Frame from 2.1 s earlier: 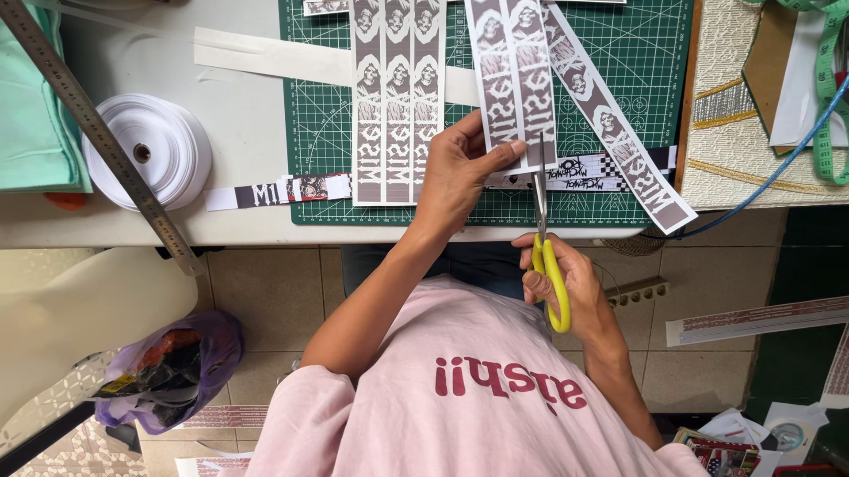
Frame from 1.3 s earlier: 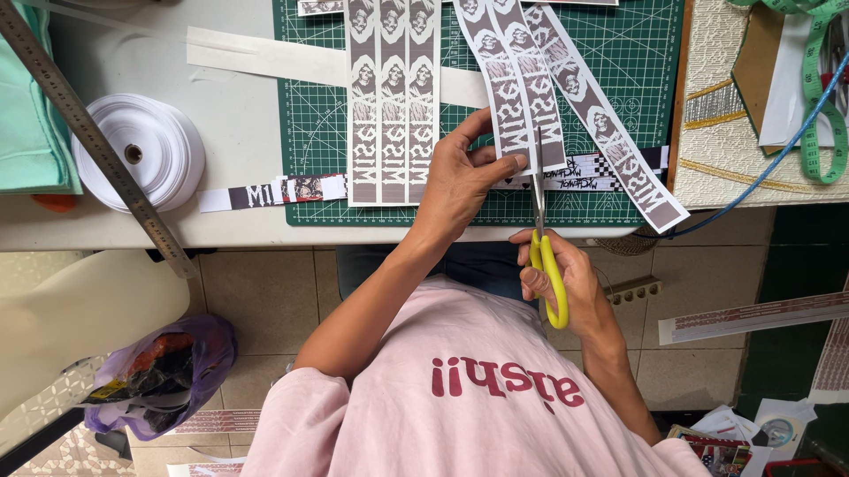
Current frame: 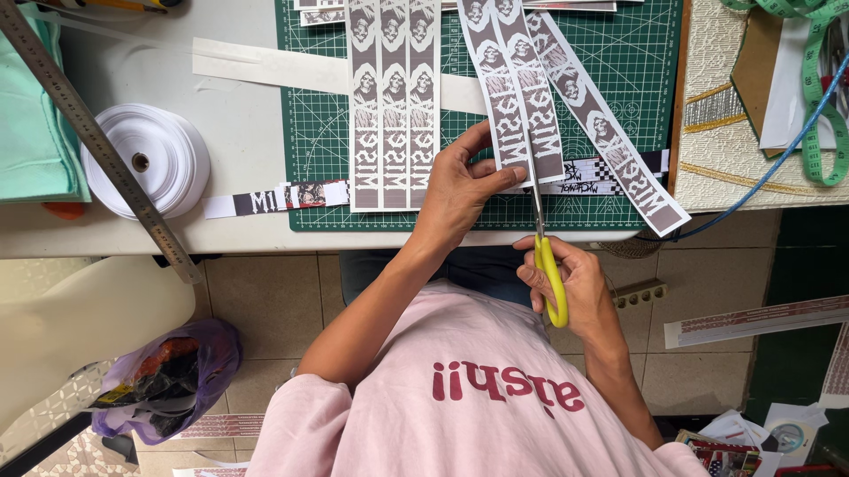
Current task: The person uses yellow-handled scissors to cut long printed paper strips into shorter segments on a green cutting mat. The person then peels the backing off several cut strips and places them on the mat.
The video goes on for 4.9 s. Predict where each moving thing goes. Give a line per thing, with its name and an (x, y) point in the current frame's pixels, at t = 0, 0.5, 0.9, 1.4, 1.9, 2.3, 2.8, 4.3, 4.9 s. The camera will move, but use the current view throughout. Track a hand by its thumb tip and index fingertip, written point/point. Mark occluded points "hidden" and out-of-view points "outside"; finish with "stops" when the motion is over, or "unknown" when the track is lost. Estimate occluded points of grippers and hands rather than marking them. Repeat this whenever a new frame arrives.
yellow-handled scissors: (544, 249) (549, 246) (552, 243) (556, 237) (548, 254) (555, 261) (554, 264) (559, 253) (559, 257)
printed paper strip: (516, 86) (527, 85) (531, 84) (541, 89) (521, 100) (534, 116) (527, 121) (544, 131) (540, 157)
left hand: (523, 172)/(512, 123) (532, 182)/(524, 132) (537, 186)/(526, 136) (543, 196)/(539, 146) (527, 129)/(530, 122) (534, 152)/(537, 140) (530, 158)/(536, 142) (536, 139)/(534, 151) (536, 146)/(525, 158)
right hand: (516, 269)/(516, 249) (528, 259)/(520, 245) (529, 256)/(522, 244) (534, 251)/(527, 240) (525, 278)/(521, 261) (531, 281)/(530, 272) (529, 280)/(528, 275) (537, 274)/(532, 267) (541, 283)/(531, 269)

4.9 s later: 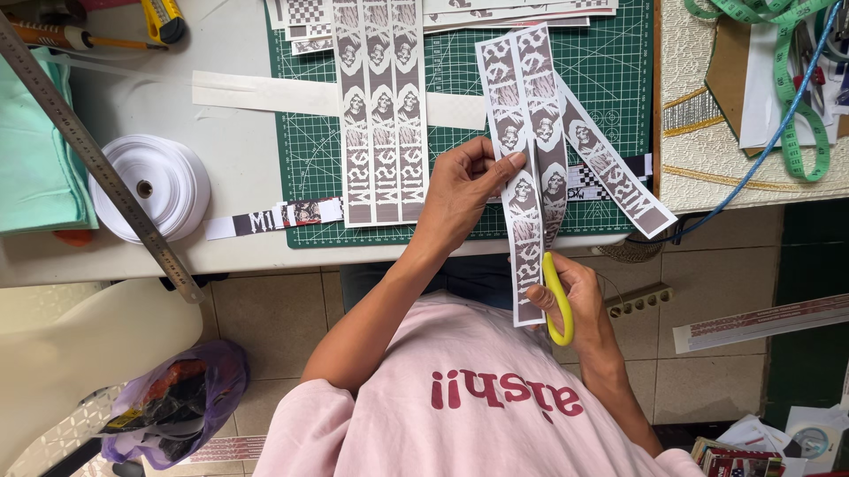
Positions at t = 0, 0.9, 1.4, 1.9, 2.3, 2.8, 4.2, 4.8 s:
yellow-handled scissors: (549, 265) (551, 263) (553, 256) (551, 253) (556, 248) (560, 241) (547, 78) (716, 103)
printed paper strip: (524, 170) (523, 181) (521, 196) (519, 199) (525, 212) (533, 220) (461, 95) (485, 99)
left hand: (519, 159)/(511, 171) (524, 175)/(522, 180) (529, 188)/(522, 195) (526, 187)/(521, 195) (532, 196)/(527, 204) (540, 206)/(530, 219) (520, 68)/(516, 87) (445, 3)/outside
right hand: (532, 291)/(524, 279) (525, 288)/(522, 271) (531, 281)/(524, 267) (523, 275)/(523, 261) (529, 265)/(527, 253) (537, 257)/(531, 250) (517, 79)/(515, 95) (706, 107)/(677, 110)

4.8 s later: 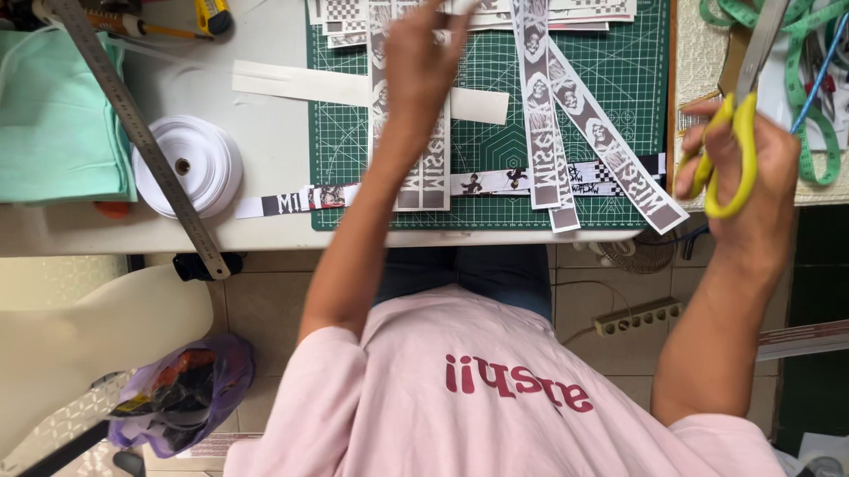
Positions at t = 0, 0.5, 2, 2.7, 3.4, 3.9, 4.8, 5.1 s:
yellow-handled scissors: (732, 119) (551, 238) (558, 231) (588, 284) (544, 295) stops
wide printed paper sheet: (410, 80) (410, 80) (469, 106) (487, 107) (500, 128) (501, 130) (502, 126) (510, 128)
left hand: (472, 12)/outside (403, 226)/(388, 180) (489, 280)/(473, 271) (494, 204)/(510, 201) (515, 221)/(518, 215) (516, 224)/(519, 218) (517, 226)/(522, 221) (522, 230)/(528, 225)
right hand: (723, 122)/(693, 124) (538, 260)/(522, 239) (545, 254)/(527, 215) (592, 284)/(562, 269) (525, 318)/(518, 290) (520, 318)/(518, 288) (522, 315)/(519, 292) (529, 311)/(523, 289)

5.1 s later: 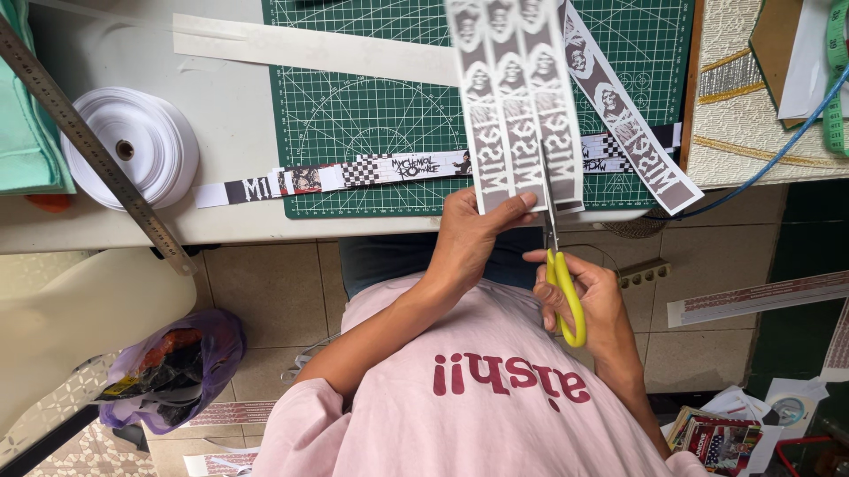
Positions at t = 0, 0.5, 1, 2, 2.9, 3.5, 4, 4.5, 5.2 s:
yellow-handled scissors: (556, 262) (557, 258) (559, 251) (566, 245) (554, 271) (556, 272) (560, 268) (563, 265) (564, 259)
wide printed paper sheet: (515, 80) (518, 79) (523, 83) (532, 89) (504, 113) (508, 127) (515, 137) (520, 146) (526, 157)
left hand: (528, 196)/(534, 190) (532, 204)/(536, 201) (534, 216)/(537, 216) (543, 237)/(542, 238) (513, 155)/(512, 143) (521, 173)/(519, 161) (527, 185)/(525, 173) (530, 194)/(528, 183) (539, 211)/(537, 204)
right hand: (535, 283)/(528, 260) (535, 276)/(529, 256) (542, 269)/(530, 252) (543, 264)/(540, 265) (537, 301)/(537, 296) (542, 300)/(534, 296) (544, 291)/(533, 292) (543, 282)/(529, 274) (540, 280)/(532, 271)

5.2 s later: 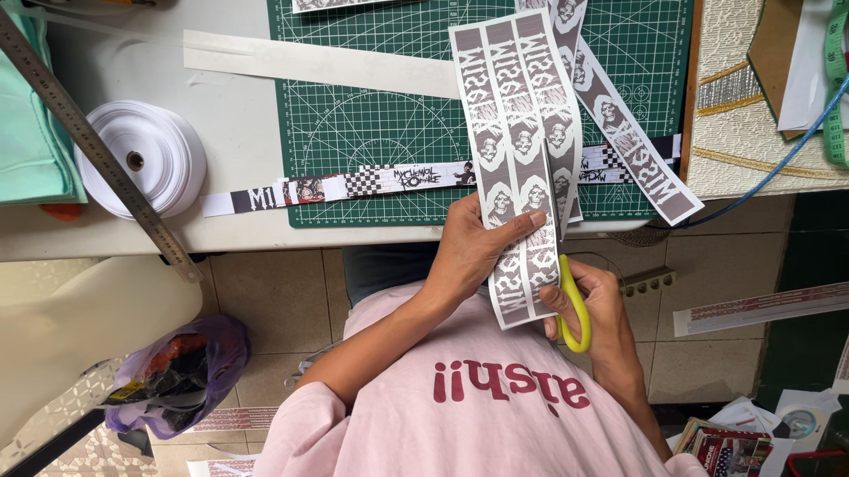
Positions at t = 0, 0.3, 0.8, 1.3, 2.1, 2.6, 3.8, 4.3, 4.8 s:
yellow-handled scissors: (564, 268) (566, 262) (568, 262) (561, 276) (562, 275) (563, 273) (564, 266) (570, 259) (578, 254)
wide printed paper sheet: (525, 167) (527, 177) (526, 180) (517, 183) (515, 182) (517, 189) (521, 205) (524, 214) (531, 223)
left hand: (539, 220)/(537, 213) (544, 230)/(542, 219) (539, 237)/(539, 223) (508, 139)/(512, 138) (525, 172)/(525, 161) (532, 188)/(532, 179) (541, 218)/(543, 206) (546, 227)/(546, 217) (556, 241)/(555, 230)
right hand: (540, 288)/(533, 279) (553, 284)/(535, 272) (548, 285)/(538, 273) (544, 311)/(537, 283) (536, 309)/(532, 287) (547, 307)/(537, 285) (550, 295)/(541, 282) (556, 286)/(544, 274) (556, 279)/(546, 261)

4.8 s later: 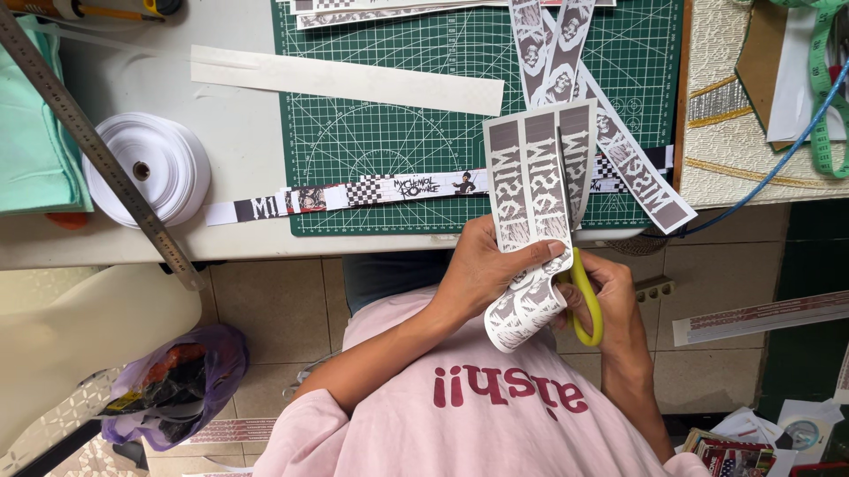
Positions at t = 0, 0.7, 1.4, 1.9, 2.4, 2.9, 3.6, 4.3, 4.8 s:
yellow-handled scissors: (577, 262) (576, 253) (594, 85) outside outside outside (632, 70) (604, 85) (581, 115)
wide printed paper sheet: (531, 232) (534, 240) (530, 72) outside outside outside outside outside outside
narrow printed paper strip: hidden hidden (564, 59) (463, 135) stops
left hand: (555, 250)/(554, 239) (555, 256)/(556, 243) (557, 75)/(558, 73) outside outside outside outside (339, 335)/(341, 335) (343, 318)/(345, 323)
right hand: (556, 288)/(545, 270) (554, 262)/(546, 250) (572, 81)/(554, 97) outside outside/(504, 3) outside (582, 88)/(586, 48) (573, 120)/(575, 98) (550, 145)/(549, 128)

